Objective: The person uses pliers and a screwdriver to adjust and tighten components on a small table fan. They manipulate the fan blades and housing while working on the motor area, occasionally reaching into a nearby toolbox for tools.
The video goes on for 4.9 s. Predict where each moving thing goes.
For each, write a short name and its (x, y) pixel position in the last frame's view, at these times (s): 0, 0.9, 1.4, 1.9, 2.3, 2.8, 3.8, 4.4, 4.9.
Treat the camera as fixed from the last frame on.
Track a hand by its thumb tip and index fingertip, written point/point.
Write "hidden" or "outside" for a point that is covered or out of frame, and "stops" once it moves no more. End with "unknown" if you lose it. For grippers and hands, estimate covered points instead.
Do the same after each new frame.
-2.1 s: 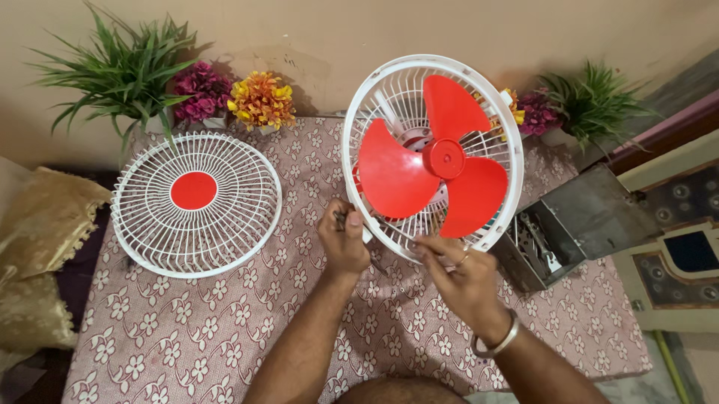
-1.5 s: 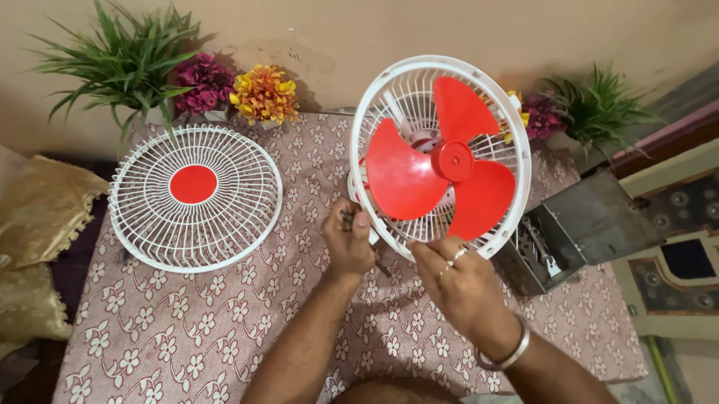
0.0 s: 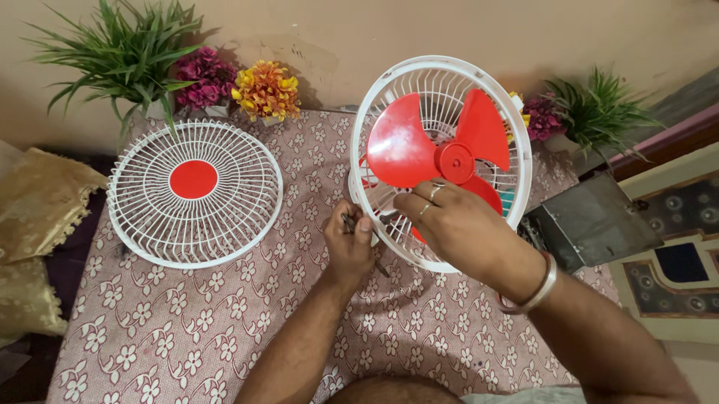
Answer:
small screwdriver: (389, 212) (373, 184) hidden hidden hidden hidden (414, 250) (427, 239) (406, 216)
multi-hole metal spanner: (368, 247) (371, 250) (370, 248) (372, 251) (372, 250) (373, 250) (348, 227) (366, 246) (368, 249)
right hand: (419, 225)/(397, 204) (369, 196)/(371, 182) (390, 200)/(393, 186) (383, 205)/(384, 185) (387, 215)/(379, 178) (394, 215)/(389, 184) (421, 281)/(426, 255) (444, 255)/(445, 242) (428, 220)/(414, 203)

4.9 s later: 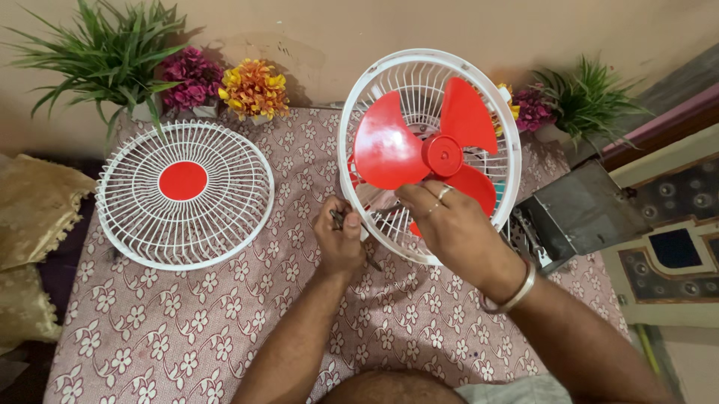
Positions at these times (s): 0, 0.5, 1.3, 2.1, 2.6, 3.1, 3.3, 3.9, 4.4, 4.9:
small screwdriver: (393, 206) (373, 205) hidden (402, 235) (405, 220) (410, 304) (424, 313) (404, 291) (402, 286) (400, 284)
multi-hole metal spanner: (358, 241) (360, 242) (360, 240) (355, 241) (359, 248) (358, 248) (335, 246) (347, 280) (345, 276) (347, 268)
left hand: (352, 219)/(352, 223) (358, 223)/(360, 214) (353, 217)/(357, 215) (347, 216)/(346, 225) (325, 224)/(341, 227) (330, 203)/(347, 211) (311, 214)/(332, 210) (298, 257)/(319, 265) (310, 271)/(321, 268) (355, 286)/(353, 259)
right hand: (416, 210)/(401, 193) (387, 203)/(368, 184) (368, 197)/(373, 184) (417, 250)/(414, 238) (433, 212)/(428, 200) (425, 297)/(418, 287) (435, 292)/(422, 288) (388, 291)/(380, 295) (392, 284)/(384, 289) (390, 281)/(382, 290)

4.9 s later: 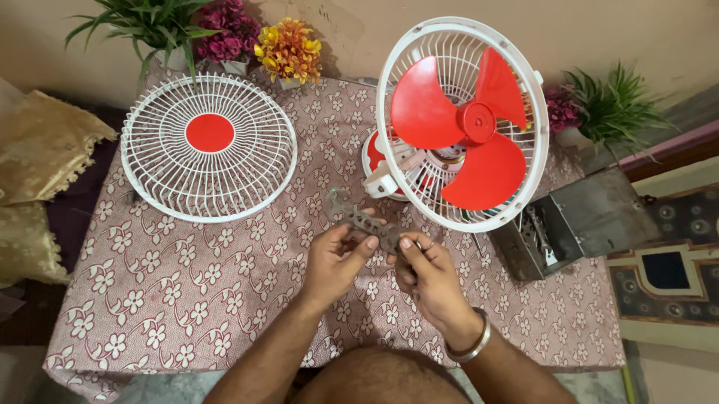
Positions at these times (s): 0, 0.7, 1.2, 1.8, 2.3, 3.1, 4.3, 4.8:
small screwdriver: (417, 246) (401, 227) (408, 230) (405, 243) hidden hidden hidden hidden
multi-hole metal spanner: (367, 223) (367, 165) (371, 167) (369, 183) (415, 261) (415, 274) stops
left hand: (374, 240)/(375, 216) (368, 187)/(365, 169) (375, 188)/(378, 175) (369, 197)/(375, 178) (359, 207)/(355, 188) (391, 199)/(383, 191) (380, 185)/(381, 201) (374, 182)/(386, 188)
right hand: (408, 241)/(398, 249) (383, 211)/(382, 208) (393, 212)/(393, 212) (386, 222)/(389, 229) (453, 274)/(444, 278) (448, 287)/(442, 296) (452, 292)/(444, 296) (454, 290)/(445, 295)

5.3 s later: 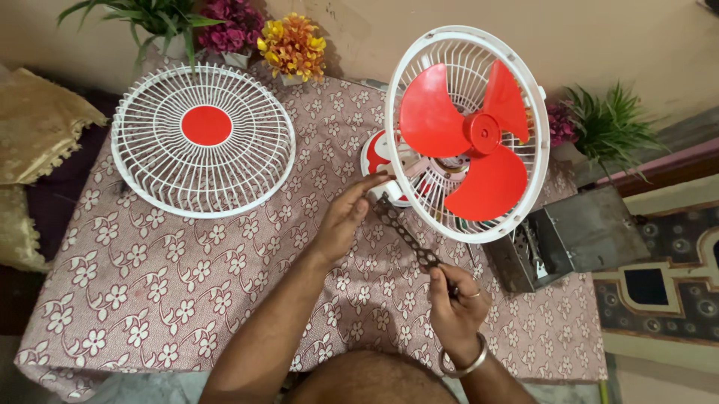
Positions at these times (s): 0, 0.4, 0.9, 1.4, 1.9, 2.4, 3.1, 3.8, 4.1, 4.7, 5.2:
small screwdriver: (453, 290) (449, 291) (445, 281) hidden hidden hidden hidden (439, 284) (439, 299) (466, 299) hidden
multi-hole metal spanner: (407, 236) (404, 237) (414, 229) (399, 229) (400, 227) (416, 226) (399, 288) (375, 266) stops
left hand: (365, 200)/(386, 177) (366, 197)/(381, 177) (381, 192)/(390, 186) (382, 193)/(389, 190) (381, 196)/(388, 189) (382, 199)/(388, 189) (375, 206)/(385, 193) (374, 202)/(377, 187) stops
right hand: (434, 272)/(437, 269) (434, 270)/(442, 267) (430, 261)/(431, 262) (393, 252)/(396, 237) (394, 246)/(390, 257) (424, 242)/(423, 249) (423, 272)/(422, 287) (438, 291)/(430, 274) (432, 301)/(425, 286) (455, 291)/(455, 284) (535, 263)/(548, 265)

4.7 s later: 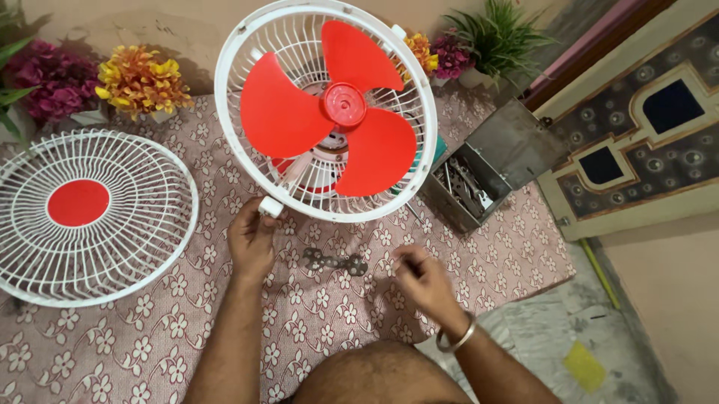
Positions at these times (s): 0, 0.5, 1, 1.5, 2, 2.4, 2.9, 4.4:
white table fan with red blades: (326, 111) (330, 111) (329, 108) (323, 113) (304, 127) stops
flat notched spanner: hidden hidden (480, 168) (399, 207) (276, 235) (270, 226) (280, 221) (287, 230)
left hand: (272, 220)/(274, 202) (275, 217)/(275, 201) (276, 215)/(275, 199) (270, 222)/(271, 205) (224, 255)/(252, 203) (258, 230)/(265, 206) (265, 226)/(269, 208) (261, 239)/(276, 218)
right hand: (397, 264)/(396, 256) (468, 198)/(480, 194) (481, 188)/(479, 185) (405, 233)/(403, 221) (275, 262)/(274, 253) (264, 252)/(268, 244) (275, 247)/(279, 241) (275, 255)/(273, 247)

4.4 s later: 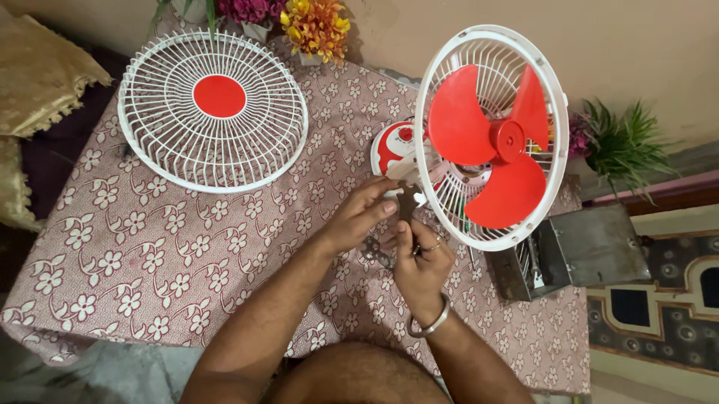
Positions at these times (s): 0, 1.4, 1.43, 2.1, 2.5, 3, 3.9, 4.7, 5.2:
white table fan with red blades: (491, 138) (490, 140) (490, 140) (492, 136) (488, 130) (487, 133) (472, 135) stops
flat notched spanner: (407, 209) (406, 220) (406, 221) (395, 226) (443, 259) (444, 276) hidden hidden hidden
metal toolbox with open lid: (550, 252) (550, 252) (550, 252) (550, 252) (550, 252) (547, 266) (491, 290) (506, 287) (506, 287)
left hand: (393, 205)/(406, 194) (397, 196)/(407, 190) (397, 196)/(406, 191) (391, 189)/(402, 191) (395, 195)/(401, 185) (397, 199)/(393, 202) (395, 206)/(392, 199) (389, 207)/(388, 198) (384, 209)/(384, 196)
right hand: (402, 224)/(401, 217) (403, 236)/(397, 231) (403, 236)/(397, 231) (398, 237)/(397, 241) (450, 270)/(445, 270) (523, 299)/(529, 292) (466, 301)/(485, 287) (472, 297)/(484, 288) (465, 295)/(465, 291)

